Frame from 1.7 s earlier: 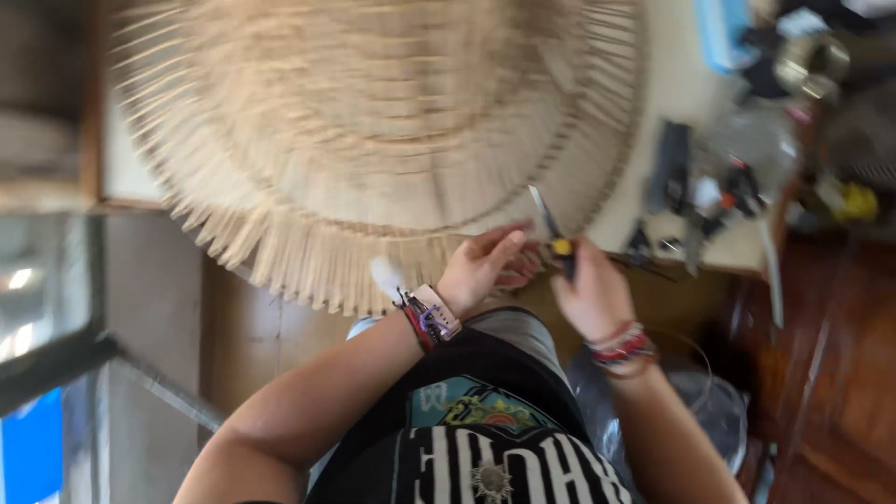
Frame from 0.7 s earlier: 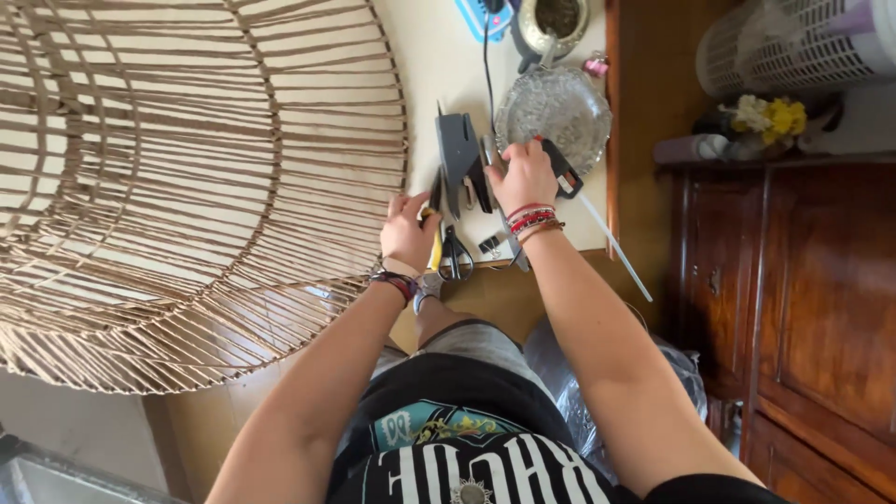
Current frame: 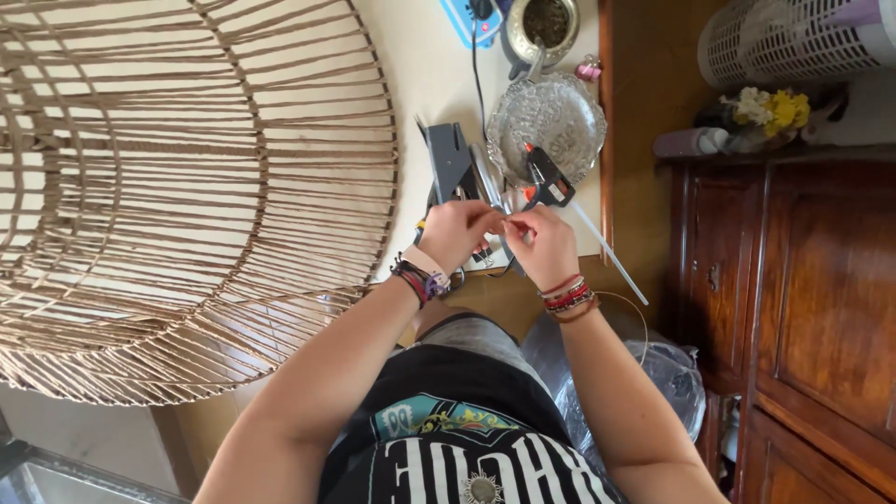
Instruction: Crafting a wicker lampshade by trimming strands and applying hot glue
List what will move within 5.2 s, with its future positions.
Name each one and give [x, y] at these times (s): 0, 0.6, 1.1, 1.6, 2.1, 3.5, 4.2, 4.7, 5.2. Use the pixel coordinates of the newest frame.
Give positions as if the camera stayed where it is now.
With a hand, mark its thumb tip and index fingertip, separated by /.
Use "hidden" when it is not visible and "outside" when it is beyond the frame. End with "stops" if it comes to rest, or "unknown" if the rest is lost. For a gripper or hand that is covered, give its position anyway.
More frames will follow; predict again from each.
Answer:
black hot glue gun: [547, 176] [543, 169] [537, 169] [572, 291] [557, 278] [483, 384] [473, 400] [471, 390] [481, 366]
small tan paper strip: [503, 217] [466, 229] [445, 248] [440, 320] [468, 340] [332, 390] [339, 412] [340, 406] [347, 400]
left hand: [504, 214]/[502, 220] [455, 222]/[453, 202] [437, 255]/[439, 229] [430, 313]/[430, 299] [450, 360]/[441, 316] [316, 393]/[339, 401] [330, 412]/[322, 428] [336, 403]/[319, 424] [340, 395]/[336, 419]
right hand: [507, 226]/[511, 220] [522, 197]/[544, 200] [538, 200]/[558, 177] [509, 326]/[525, 326] [493, 322]/[512, 309] [492, 409]/[475, 376] [488, 412]/[487, 400] [489, 396]/[487, 393] [503, 369]/[505, 373]

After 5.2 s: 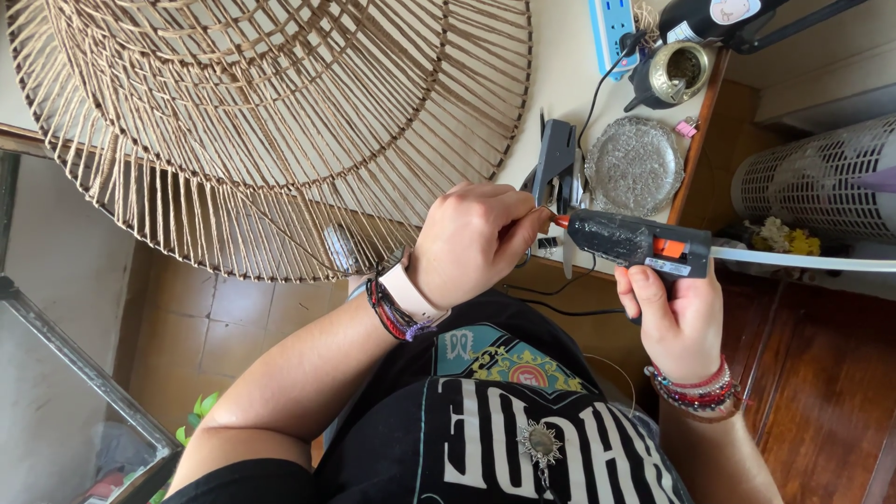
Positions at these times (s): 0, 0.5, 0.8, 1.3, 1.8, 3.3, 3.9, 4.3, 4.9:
black hot glue gun: [637, 244] [641, 236] [651, 243] [625, 245] [634, 191] [618, 174] stops
small tan paper strip: [543, 217] [554, 213] [554, 203] [558, 193] [559, 178] [226, 156] [227, 144] [210, 138] [208, 139]
loose wicker strand: hidden hidden hidden hidden hidden [238, 162] [223, 171] [211, 162] [213, 162]
left hand: [545, 208]/[517, 238] [555, 207]/[521, 235] [556, 196]/[527, 226] [558, 187]/[541, 213] [554, 167]/[557, 191] [214, 156]/[234, 157] [220, 141]/[237, 152] [206, 131]/[218, 142] [200, 139]/[211, 145]
right hand: [640, 263]/[638, 269] [647, 253]/[644, 265] [653, 258]/[640, 267] [634, 263]/[643, 253] [622, 201]/[610, 210] [245, 166]/[241, 178] [209, 177]/[210, 192] stops

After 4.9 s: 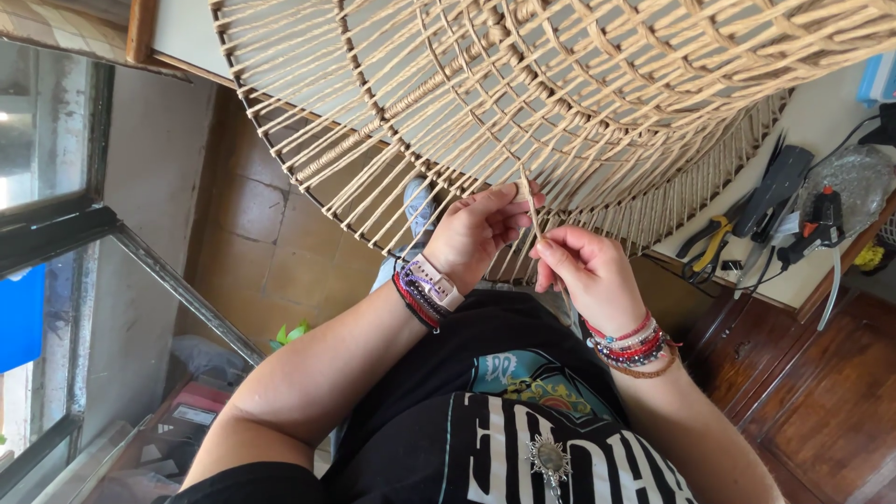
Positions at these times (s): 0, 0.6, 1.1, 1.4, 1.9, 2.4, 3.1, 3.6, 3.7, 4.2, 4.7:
black-handled scissors: [735, 218] [735, 218] [735, 218] [735, 218] [735, 218] [735, 218] [715, 252] [736, 279] [739, 255] [548, 229] [491, 255]
small tan paper strip: [525, 190] [528, 188] [520, 190] [510, 193] stops
loose wicker strand: [535, 223] [537, 223] [534, 222] [531, 218] [530, 218] [551, 229] hidden hidden hidden hidden [500, 215]
left hand: [513, 186]/[523, 194] [527, 192]/[533, 185] [526, 191]/[530, 178] [495, 169]/[531, 178] [521, 185]/[531, 181] [559, 241]/[545, 234] [690, 289]/[735, 269] [709, 261]/[741, 242] [727, 259]/[739, 249] [503, 213]/[495, 194] [511, 190]/[503, 185]
right hand: [537, 241]/[530, 259] [543, 241]/[535, 255] [539, 243]/[534, 253] [539, 241]/[534, 252] [540, 241]/[534, 249] [555, 246]/[557, 242] [687, 272]/[724, 252] [712, 303]/[729, 275] [719, 291]/[736, 257] [544, 269]/[542, 231] [507, 291]/[496, 250]

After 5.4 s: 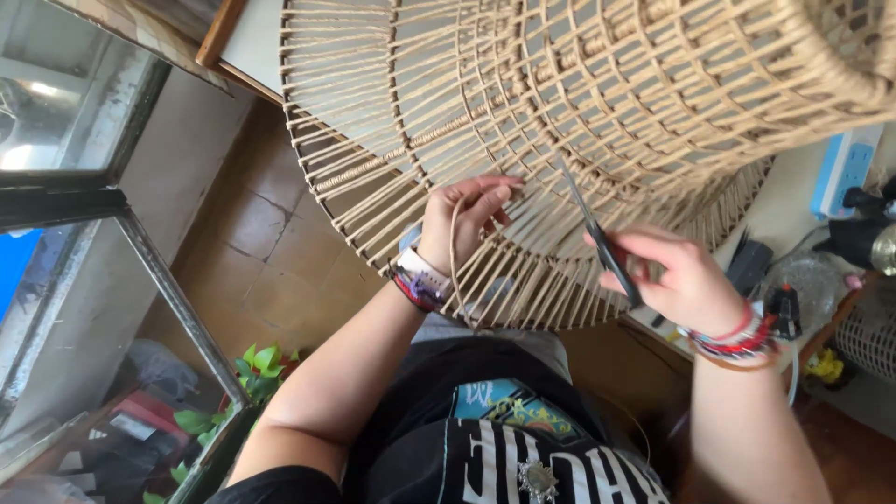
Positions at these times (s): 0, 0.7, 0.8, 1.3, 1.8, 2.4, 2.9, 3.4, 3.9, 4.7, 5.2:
black-handled scissors: [595, 231] [619, 226] [620, 227] [534, 159] [527, 144] [605, 219] [592, 206] [590, 202] [591, 203] [581, 214] [661, 294]
small tan paper strip: [515, 193] [521, 189] [519, 196] [520, 196] [527, 195] [536, 197] [540, 200] [541, 198] [539, 202] [535, 217] [533, 226]
loose wicker strand: [458, 210] [466, 197] [462, 208] [467, 203] [476, 204] [470, 198] [471, 201] [472, 201] [473, 203] hidden hidden
left hand: [508, 190]/[521, 186] [506, 197]/[499, 194] [503, 206]/[495, 204] [509, 202]/[499, 199] [520, 198]/[504, 202] [520, 202]/[506, 196] [521, 205]/[507, 199] [523, 204]/[508, 200] [521, 207]/[504, 203] [536, 235]/[524, 210] [531, 278]/[533, 275]
right hand: [602, 287]/[590, 240] [628, 275]/[622, 236] [626, 276]/[623, 239] [545, 188]/[544, 166] [552, 179]/[538, 152] [616, 274]/[616, 240] [603, 262]/[607, 226] [603, 255]/[609, 223] [609, 254]/[612, 224] [597, 259]/[602, 232] [645, 335]/[666, 316]

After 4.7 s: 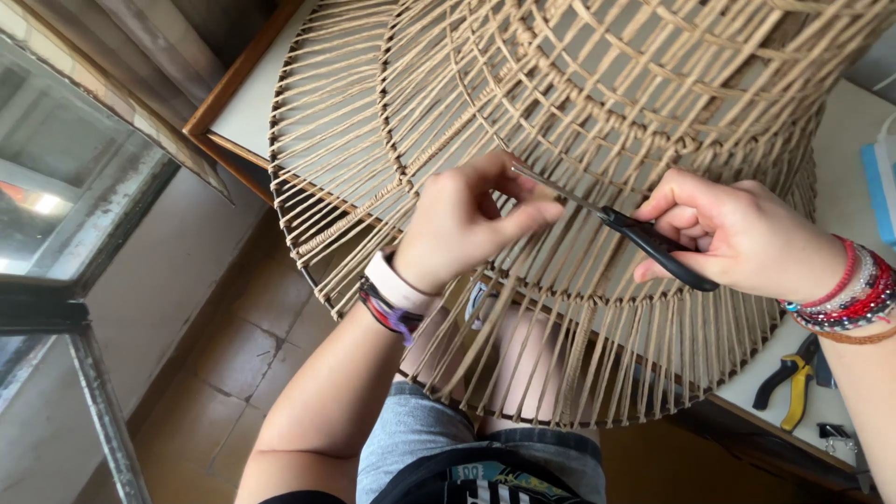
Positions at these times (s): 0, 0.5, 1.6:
black-handled scissors: [610, 217] [753, 322] [887, 393]
left hand: [560, 212]/[537, 195] [567, 257]/[569, 257] [829, 434]/[858, 399]
right hand: [650, 270]/[645, 231] [754, 391]/[773, 354] outside

